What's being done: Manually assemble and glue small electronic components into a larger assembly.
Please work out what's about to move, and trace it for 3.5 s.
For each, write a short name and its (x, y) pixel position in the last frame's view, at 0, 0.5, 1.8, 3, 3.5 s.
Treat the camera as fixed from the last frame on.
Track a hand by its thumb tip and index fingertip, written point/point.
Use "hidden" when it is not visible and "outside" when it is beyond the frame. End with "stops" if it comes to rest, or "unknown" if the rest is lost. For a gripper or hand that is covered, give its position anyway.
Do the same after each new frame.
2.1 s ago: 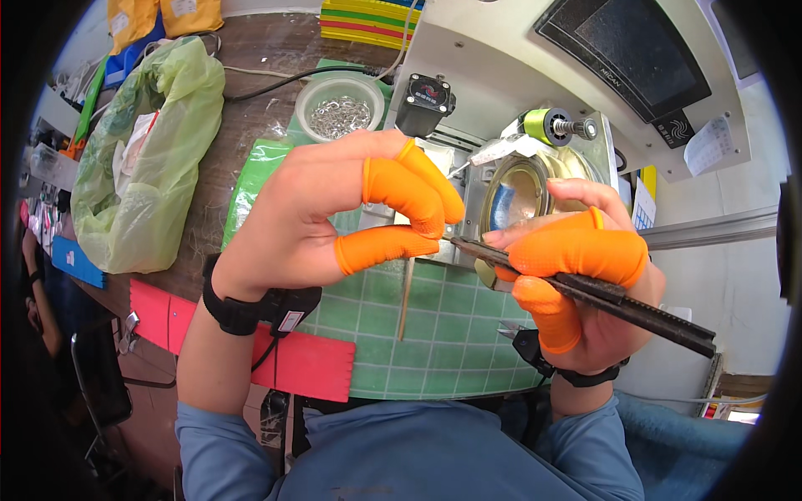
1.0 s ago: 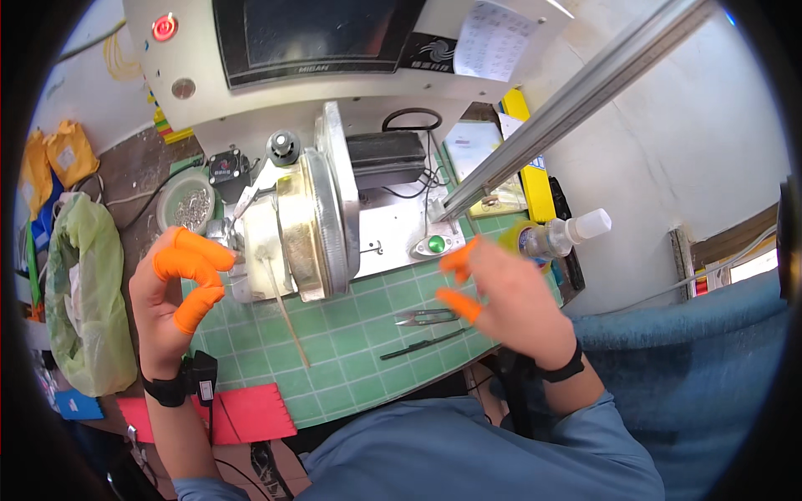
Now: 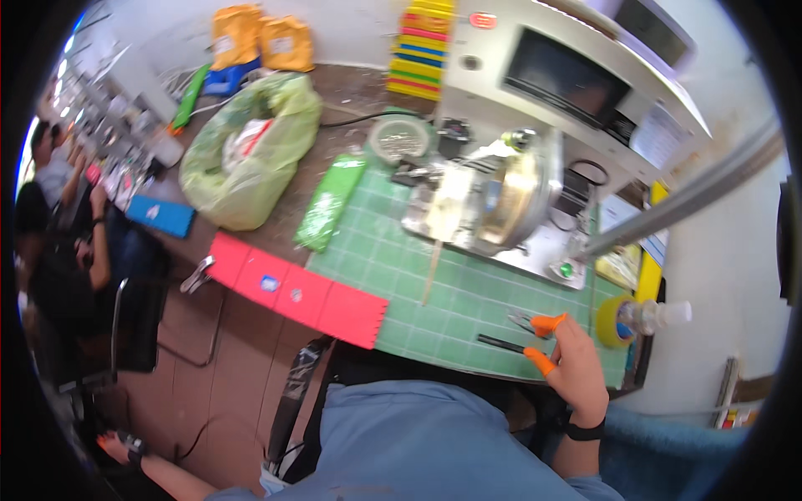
left hand: (94, 412)/(85, 410) (317, 384)/(311, 376) (414, 420)/(396, 401) (353, 390)/(345, 375) (257, 359)/(261, 346)
right hand: (532, 357)/(540, 331) (512, 372)/(513, 357) (417, 414)/(426, 398) (380, 398)/(384, 392) (379, 355)/(368, 314)

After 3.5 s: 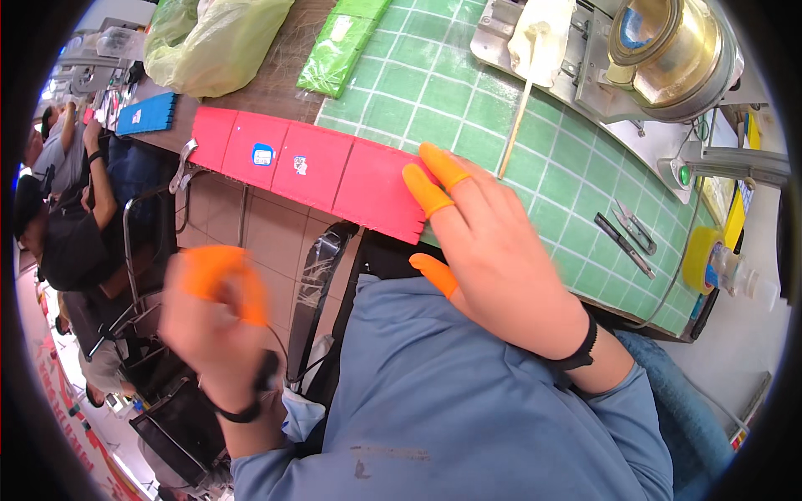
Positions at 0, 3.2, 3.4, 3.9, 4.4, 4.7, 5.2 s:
long red foam board: (308, 168) hidden hidden hidden outside (334, 192) (402, 241)
left hand: (249, 276)/(248, 259) (218, 236)/(224, 238) (183, 265)/(176, 260) unknown

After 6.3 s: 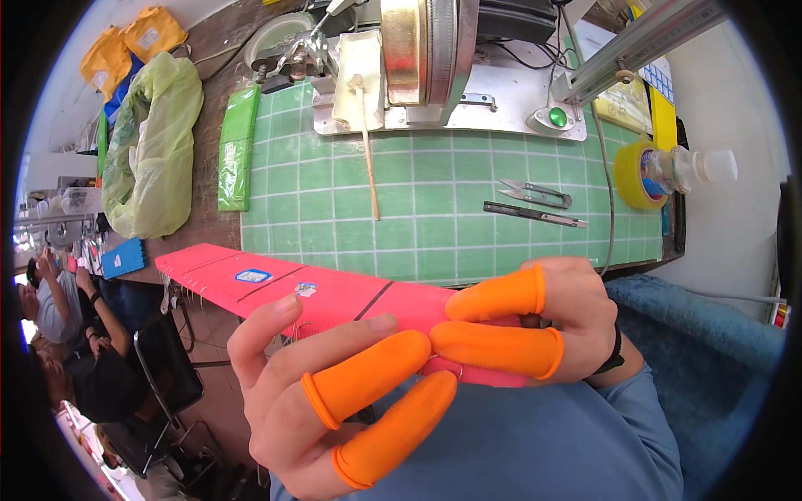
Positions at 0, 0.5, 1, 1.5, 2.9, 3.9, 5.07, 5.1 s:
long red foam board: (320, 296) (326, 305) (262, 311) (253, 301) (224, 357) (392, 307) (396, 316) (396, 316)
translucent glue bottle with needle tip: hidden hidden hidden hidden hidden (761, 308) (669, 292) (669, 292)
left hand: (405, 375)/(420, 380) (410, 372)/(425, 368) (397, 376)/(414, 349) (429, 357)/(416, 329) (393, 360)/(386, 347) (456, 369)/(469, 342) stops
right hand: (465, 355)/(437, 335) (468, 358)/(438, 337) (456, 356)/(442, 326) (468, 300)/(476, 274) (488, 349)/(481, 279) unknown

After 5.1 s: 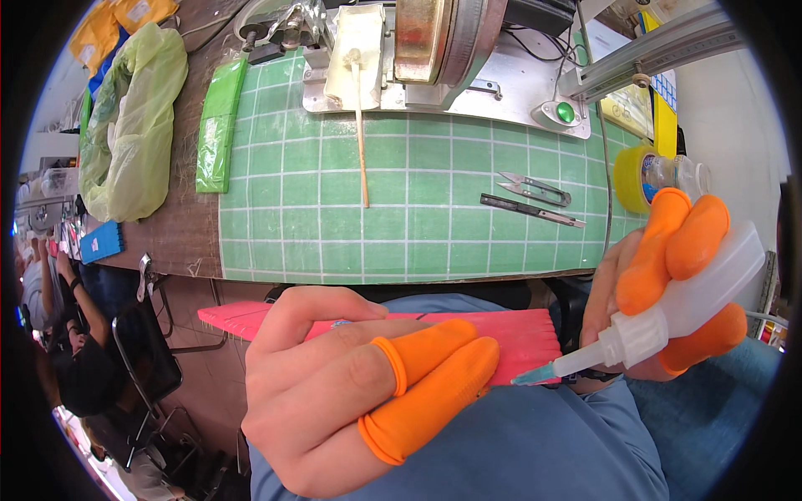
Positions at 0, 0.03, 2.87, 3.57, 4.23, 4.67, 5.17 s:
long red foam board: (391, 321) (391, 321) (422, 370) (512, 389) (515, 398) (533, 407) (513, 399)
small metal hook with thin line: (482, 393) (482, 393) hidden hidden (505, 401) stops
left hand: (457, 376)/(472, 356) (456, 376)/(470, 356) (480, 378)/(480, 350) (513, 408)/(513, 364) (511, 413)/(486, 384) (499, 402)/(479, 379) (491, 403)/(485, 384)
right hand: (727, 335)/(690, 252) (728, 333)/(689, 251) (754, 219)/(762, 205) (604, 447)/(551, 365) (569, 441)/(531, 373) (541, 437)/(512, 380) (529, 393)/(524, 354)

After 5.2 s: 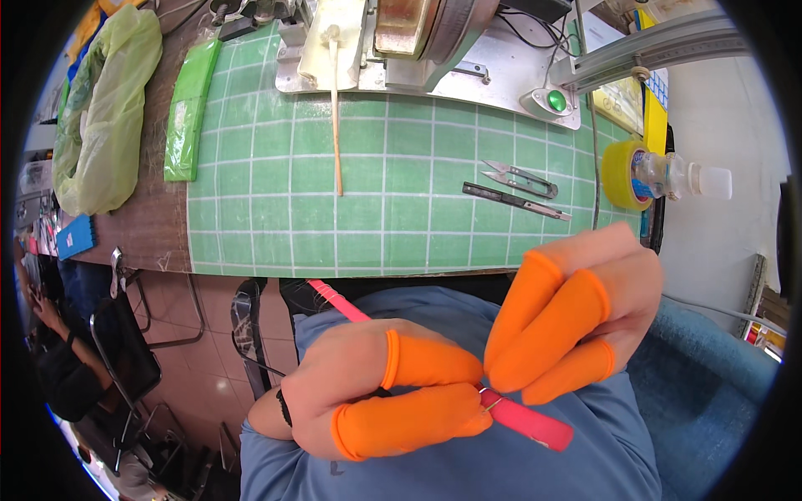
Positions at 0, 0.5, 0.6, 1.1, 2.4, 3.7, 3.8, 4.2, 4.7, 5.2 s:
long red foam board: (499, 406) (500, 414) (498, 409) (501, 404) (515, 396) (508, 385) (510, 390) (267, 397) (200, 354) (193, 370)
left hand: (474, 409)/(468, 392) (480, 401)/(468, 385) (470, 403)/(456, 387) (485, 402)/(472, 382) (477, 405)/(484, 382) (454, 402)/(476, 376) (453, 411)/(475, 385) (401, 441)/(416, 444) (362, 428)/(366, 396) (360, 411)/(356, 399)
right hand: (516, 400)/(511, 360) (503, 393)/(496, 374) (498, 390)/(490, 371) (509, 390)/(494, 371) (512, 396)/(492, 380) (530, 404)/(517, 395) (533, 406)/(519, 397) (509, 448)/(485, 411) (435, 396)/(436, 347) (431, 394)/(438, 351)

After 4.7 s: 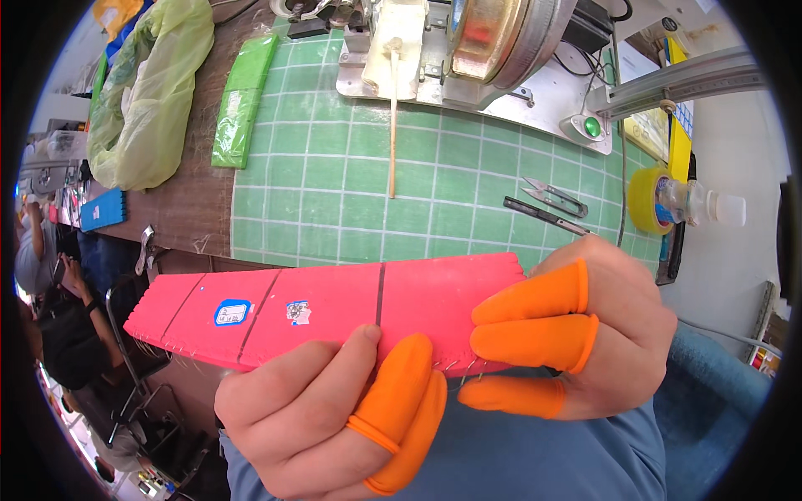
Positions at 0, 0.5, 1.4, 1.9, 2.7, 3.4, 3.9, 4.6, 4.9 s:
long red foam board: (320, 312) (318, 323) (288, 266) (288, 238) (301, 236) stops
metal thread snips: (556, 198) (556, 198) (556, 198) (556, 198) (556, 198) (556, 198) (602, 362) (578, 396) (569, 394)
small metal hook with thin line: hidden hidden hidden hidden hidden (504, 377) (523, 398) (507, 393) (506, 393)
left hand: (410, 412)/(419, 381) (410, 396)/(413, 381) (347, 316)/(359, 314) (334, 309)/(348, 295) (453, 398)/(476, 392) (481, 369)/(482, 361) (473, 418)/(492, 385) (460, 425)/(487, 391) (455, 426)/(488, 386)
right hand: (477, 387)/(494, 334) (477, 383)/(498, 337) (501, 419)/(499, 400) (473, 417)/(471, 396) (487, 403)/(466, 340) (567, 216)/(574, 193) (596, 361)/(592, 329) (552, 438)/(569, 349) (546, 428)/(564, 346)

